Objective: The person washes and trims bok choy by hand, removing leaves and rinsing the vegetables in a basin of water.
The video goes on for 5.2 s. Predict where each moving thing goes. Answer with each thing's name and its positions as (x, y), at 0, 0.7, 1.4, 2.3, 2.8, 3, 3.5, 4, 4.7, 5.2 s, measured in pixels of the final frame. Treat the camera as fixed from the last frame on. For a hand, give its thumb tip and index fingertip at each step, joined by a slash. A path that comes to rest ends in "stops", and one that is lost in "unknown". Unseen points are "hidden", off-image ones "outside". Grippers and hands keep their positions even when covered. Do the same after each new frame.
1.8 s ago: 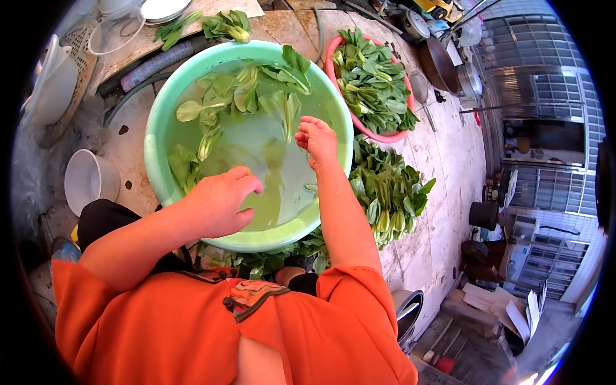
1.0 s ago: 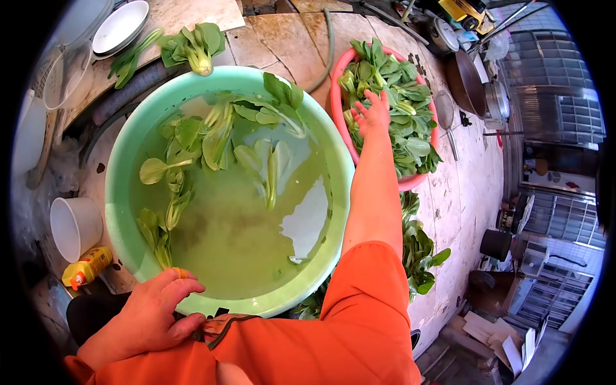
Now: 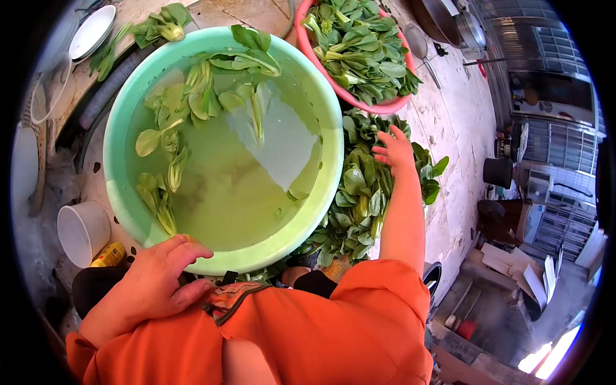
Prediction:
bok choy bunch: (252, 108) (250, 116) (226, 185) (143, 196) (144, 207) (146, 203) (158, 254) (182, 271) (168, 217) (177, 272)
leafy bok choy head: (250, 55) (250, 55) (250, 55) (250, 55) (249, 53) (236, 63) (246, 128) (239, 164) (173, 280) hidden
left hand: (202, 286)/(201, 257) (76, 259)/(78, 252) (115, 224)/(120, 215) (148, 216)/(149, 196) (174, 235)/(178, 207) (174, 235)/(178, 206) (182, 264)/(180, 240) (193, 280)/(192, 250) (168, 250)/(167, 200) (196, 290)/(205, 266)
right hand: (379, 133)/(390, 130) (251, 151)/(267, 139) (235, 196)/(238, 185) (246, 118)/(242, 115) (268, 69)/(271, 72) (252, 92)/(252, 93) (267, 155)/(267, 154) (259, 188)/(263, 190) (216, 245)/(226, 234) (175, 242)/(195, 241)

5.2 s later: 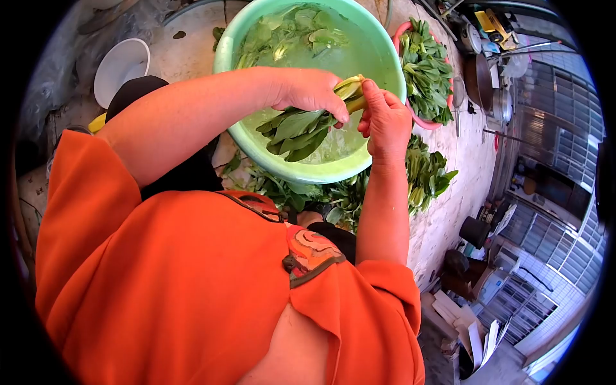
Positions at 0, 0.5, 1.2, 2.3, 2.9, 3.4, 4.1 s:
bok choy bunch: (313, 114) (317, 109) (315, 110) (315, 130) (338, 114) (338, 136) (338, 130)
small bok choy head: (327, 38) (327, 38) (327, 38) (327, 38) (327, 38) (327, 38) (316, 80)
left hand: (350, 122)/(348, 118) (350, 104)/(351, 101) (345, 102)/(356, 93) (341, 145)/(337, 135) (336, 125)/(333, 114) (321, 147)/(324, 127) (326, 142)/(329, 122)
right hand: (368, 82)/(362, 96) (362, 84)/(362, 79) (362, 81)/(361, 72) (355, 98)/(358, 101) (363, 86)/(346, 87) (356, 84)/(359, 91) (327, 108)/(329, 106)

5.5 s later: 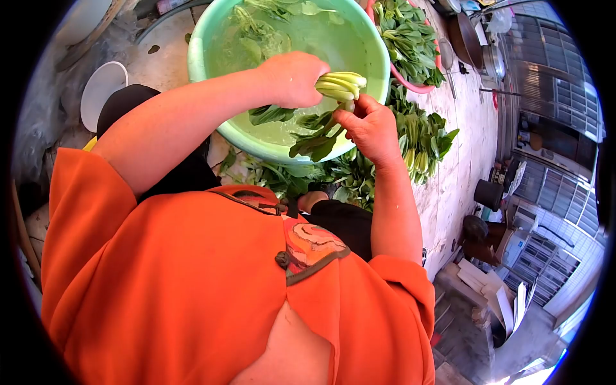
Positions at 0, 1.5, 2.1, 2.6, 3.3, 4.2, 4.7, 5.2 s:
bok choy bunch: (322, 87) (301, 102) (313, 87) (312, 85) (312, 88) (308, 57) (309, 67) (320, 113)
small bok choy head: (321, 133) (348, 134) hidden hidden hidden hidden hidden hidden
single bok choy leaf: hidden hidden hidden (326, 119) (349, 110) (363, 104) (386, 127) (348, 114)
left hand: (313, 97)/(317, 84) (317, 115)/(319, 105) (337, 80)/(342, 79) (341, 82)/(344, 82) (339, 85)/(341, 78) (333, 40)/(328, 42) (339, 54)/(330, 50) (353, 117)/(347, 104)
right hand: (337, 115)/(343, 112) (343, 116)/(352, 115) (341, 101)/(333, 93) (337, 101)/(336, 100) (362, 95)/(358, 90) (380, 97)/(376, 88) (393, 119)/(388, 102) (359, 108)/(355, 98)

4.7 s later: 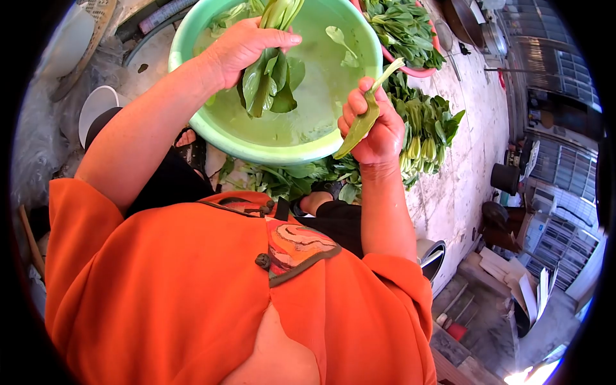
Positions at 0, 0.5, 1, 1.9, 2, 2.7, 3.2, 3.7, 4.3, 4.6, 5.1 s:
bok choy bunch: (271, 60) (286, 106) (285, 104) (274, 95) (272, 92) (281, 107) (286, 124) (289, 119) (278, 99) (276, 95) (279, 102)
single bok choy leaf: (367, 112) (323, 104) (326, 87) (319, 105) (322, 105) hidden hidden hidden hidden hidden hidden
left hand: (299, 39)/(292, 38) (322, 105)/(317, 92) (316, 107)/(316, 86) (302, 90)/(301, 75) (300, 85)/(298, 70) (305, 100)/(306, 93) (301, 142)/(303, 121) (298, 133)/(297, 118) (302, 92)/(297, 95) (301, 85)/(292, 95) (302, 92)/(291, 106)
right hand: (374, 101)/(365, 83) (334, 95)/(329, 85) (321, 96)/(317, 86) (333, 103)/(326, 89) (335, 105)/(326, 91) (299, 113)/(308, 84) (297, 91)/(314, 79) (306, 87)/(316, 88) (303, 98)/(302, 97) (304, 102)/(305, 98) (304, 104)/(307, 106)

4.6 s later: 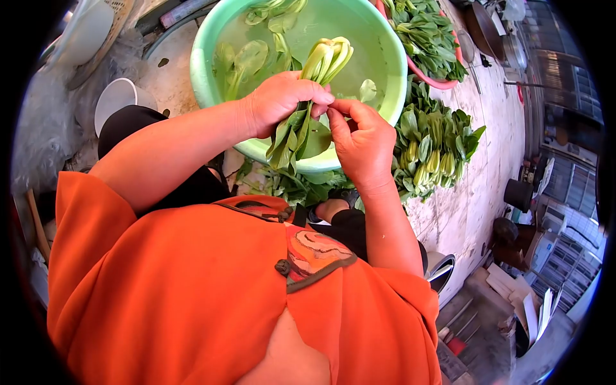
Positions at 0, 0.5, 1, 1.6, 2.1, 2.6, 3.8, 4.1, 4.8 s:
bok choy bunch: (304, 104) (307, 112) (306, 113) (300, 109) (311, 127) (299, 96) (309, 122) (274, 138) (296, 105)
thin pale stalk piece: hidden hidden hidden (340, 114) (330, 113) (321, 113) hidden hidden hidden
left hand: (330, 96)/(320, 105) (331, 103)/(319, 117) (331, 104)/(322, 114) (322, 100)/(319, 99) (312, 145)/(309, 130) (322, 97)/(320, 85) (308, 137)/(294, 118) (310, 128)/(299, 113) (319, 88)/(313, 84)
right hand: (332, 113)/(333, 108) (332, 115)/(334, 116) (338, 116)/(336, 118) (357, 110)/(346, 94) (318, 133)/(336, 106) (333, 121)/(333, 128) (328, 114)/(327, 113) (313, 114)/(312, 109) (328, 115)/(326, 111)

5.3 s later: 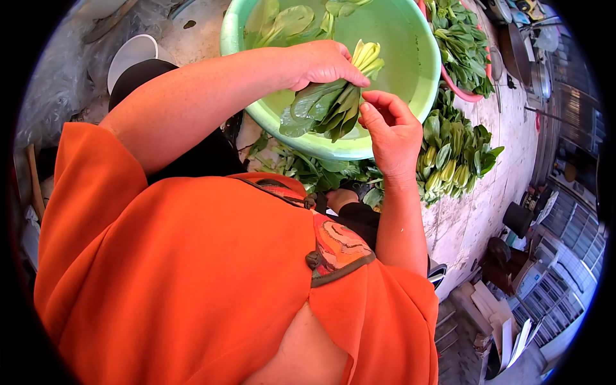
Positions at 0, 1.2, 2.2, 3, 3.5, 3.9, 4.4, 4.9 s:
bok choy bunch: (337, 94) (326, 114) (311, 131) (309, 133) stops
left hand: (369, 84)/(357, 77) (363, 120)/(359, 105) (345, 143)/(345, 127) (334, 146)/(338, 126) (334, 152)/(335, 134) (335, 147)/(335, 136) (343, 140)/(339, 135) (342, 138)/(340, 138)
right hand: (365, 104)/(367, 96) (388, 113)/(393, 101) (367, 144)/(375, 139) (367, 148)/(370, 136) (357, 152)/(361, 145) (362, 145)/(361, 134) (372, 137)/(371, 129) (365, 141)/(365, 133)

